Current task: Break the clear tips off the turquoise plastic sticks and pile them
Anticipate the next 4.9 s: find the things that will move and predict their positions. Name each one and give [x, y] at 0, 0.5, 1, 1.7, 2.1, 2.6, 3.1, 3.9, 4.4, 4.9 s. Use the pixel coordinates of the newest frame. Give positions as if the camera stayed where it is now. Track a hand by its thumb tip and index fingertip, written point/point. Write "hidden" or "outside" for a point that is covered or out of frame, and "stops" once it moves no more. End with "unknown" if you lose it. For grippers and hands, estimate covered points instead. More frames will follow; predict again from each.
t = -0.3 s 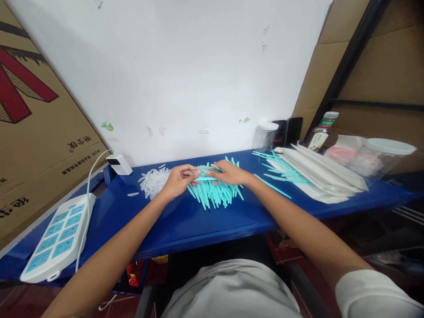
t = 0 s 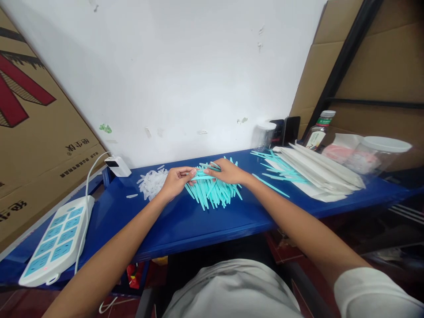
small bunch of turquoise sticks: [208, 174] [206, 174] [204, 176] [225, 158] [226, 166] [222, 161] [207, 178] [208, 177] [209, 175] [210, 180]
left hand: [199, 172]/[199, 171] [199, 174]/[200, 170] [195, 169]/[192, 176] [165, 157]/[165, 163] [167, 159]/[167, 165] [175, 170]/[168, 173] [203, 178]/[196, 188] [198, 174]/[190, 184] [198, 173]/[192, 184] [199, 174]/[193, 184]
right hand: [203, 172]/[217, 176] [205, 168]/[214, 175] [198, 177]/[211, 185] [225, 160]/[230, 162] [224, 168]/[231, 166] [221, 163]/[224, 168] [202, 185]/[202, 184] [205, 171]/[204, 176] [206, 165]/[209, 174] [204, 177]/[203, 176]

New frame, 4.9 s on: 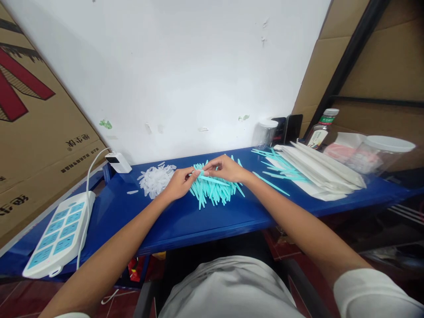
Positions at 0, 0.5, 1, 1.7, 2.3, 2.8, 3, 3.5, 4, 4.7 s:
small bunch of turquoise sticks: [211, 178] [209, 178] [210, 177] [231, 159] hidden hidden hidden hidden hidden hidden
left hand: [200, 171]/[194, 181] [198, 171]/[192, 181] [199, 171]/[187, 180] [179, 163]/[170, 174] [176, 165]/[167, 176] [173, 171]/[164, 177] [172, 169]/[163, 175] [174, 167]/[166, 173] stops
right hand: [204, 175]/[203, 174] [205, 182]/[211, 186] [207, 181]/[211, 184] [233, 160]/[239, 166] [240, 157]/[247, 165] [243, 164]/[246, 168] [255, 169]/[259, 168] [270, 181]/[274, 182] unknown

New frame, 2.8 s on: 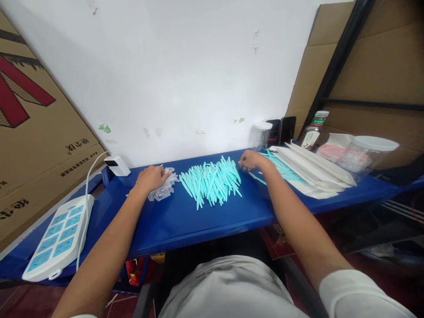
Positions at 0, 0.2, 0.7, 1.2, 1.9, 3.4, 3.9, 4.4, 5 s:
large bunch of turquoise sticks: [280, 166] [280, 166] [280, 166] [273, 164] [266, 162] [268, 158] [261, 157] [260, 147] [273, 138]
right hand: [239, 165]/[242, 169] [251, 170]/[255, 169] [265, 181]/[269, 182] unknown

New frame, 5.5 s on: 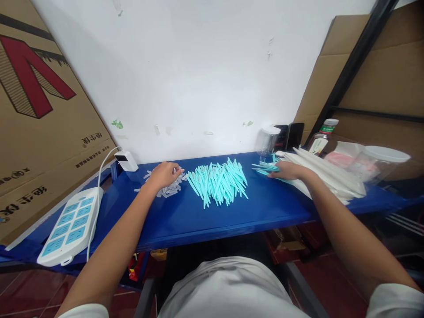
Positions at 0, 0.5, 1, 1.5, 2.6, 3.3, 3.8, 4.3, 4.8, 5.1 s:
large bunch of turquoise sticks: [270, 168] [273, 160] [260, 156] [219, 149] [227, 160] [235, 167] [229, 162] [242, 151] [234, 161] [222, 173]
left hand: [183, 170]/[178, 174] [183, 170]/[178, 175] [190, 170]/[184, 176] [203, 168]/[200, 176] [174, 171]/[170, 174] [180, 167]/[176, 167] [206, 177]/[204, 180] [183, 167]/[180, 171] [186, 167]/[182, 169] [209, 174]/[209, 176]
right hand: [268, 176]/[277, 175] [269, 165]/[270, 167] [255, 160]/[260, 163] [211, 152]/[217, 161] [228, 166]/[229, 164] [234, 181]/[239, 180] [223, 175]/[230, 176] [239, 161]/[241, 164] [229, 170]/[236, 175] [220, 182]/[225, 190]

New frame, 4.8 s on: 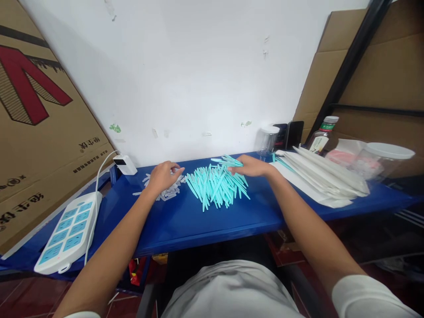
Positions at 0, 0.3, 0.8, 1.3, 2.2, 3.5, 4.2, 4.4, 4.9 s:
large bunch of turquoise sticks: [232, 163] [221, 175] [231, 162] [241, 171] [220, 175] [233, 161] [215, 178] [211, 177] [209, 176]
left hand: [184, 169]/[180, 171] [207, 176]/[207, 178] [190, 165]/[190, 172] [183, 168]/[179, 175] [208, 177]/[207, 181] [181, 170]/[180, 171] [206, 176]/[203, 182] [203, 172]/[199, 179] [203, 168]/[199, 177]
right hand: [228, 171]/[235, 177] [218, 184]/[224, 192] [226, 168]/[229, 177] [239, 181]/[255, 176] [217, 185]/[221, 192] [231, 167]/[236, 169] [209, 185]/[215, 184] [210, 179]/[219, 187] [211, 175]/[217, 183]

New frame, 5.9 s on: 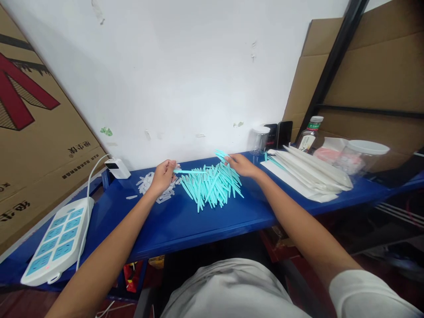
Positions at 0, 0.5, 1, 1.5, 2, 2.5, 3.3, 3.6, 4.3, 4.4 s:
large bunch of turquoise sticks: [223, 157] [212, 167] [211, 168] [228, 160] [223, 164] [216, 169] [206, 182] [209, 173] [210, 184] [210, 182]
single turquoise stick: [189, 172] [201, 179] [202, 180] hidden hidden hidden hidden hidden hidden hidden
left hand: [177, 160]/[177, 168] [190, 165]/[187, 174] [194, 168]/[191, 176] [169, 167]/[164, 173] [169, 173]/[164, 177] [193, 173]/[192, 167] [200, 175]/[187, 184] [189, 170]/[177, 180] [205, 180]/[195, 190] [201, 175]/[199, 182]
right hand: [224, 157]/[225, 166] [206, 178]/[216, 181] [207, 182]/[210, 185] [230, 166]/[234, 169] [221, 168]/[230, 171] [213, 175]/[226, 175] [200, 191]/[207, 188] [214, 176]/[218, 175] [209, 194]/[222, 189] [211, 189]/[225, 186]

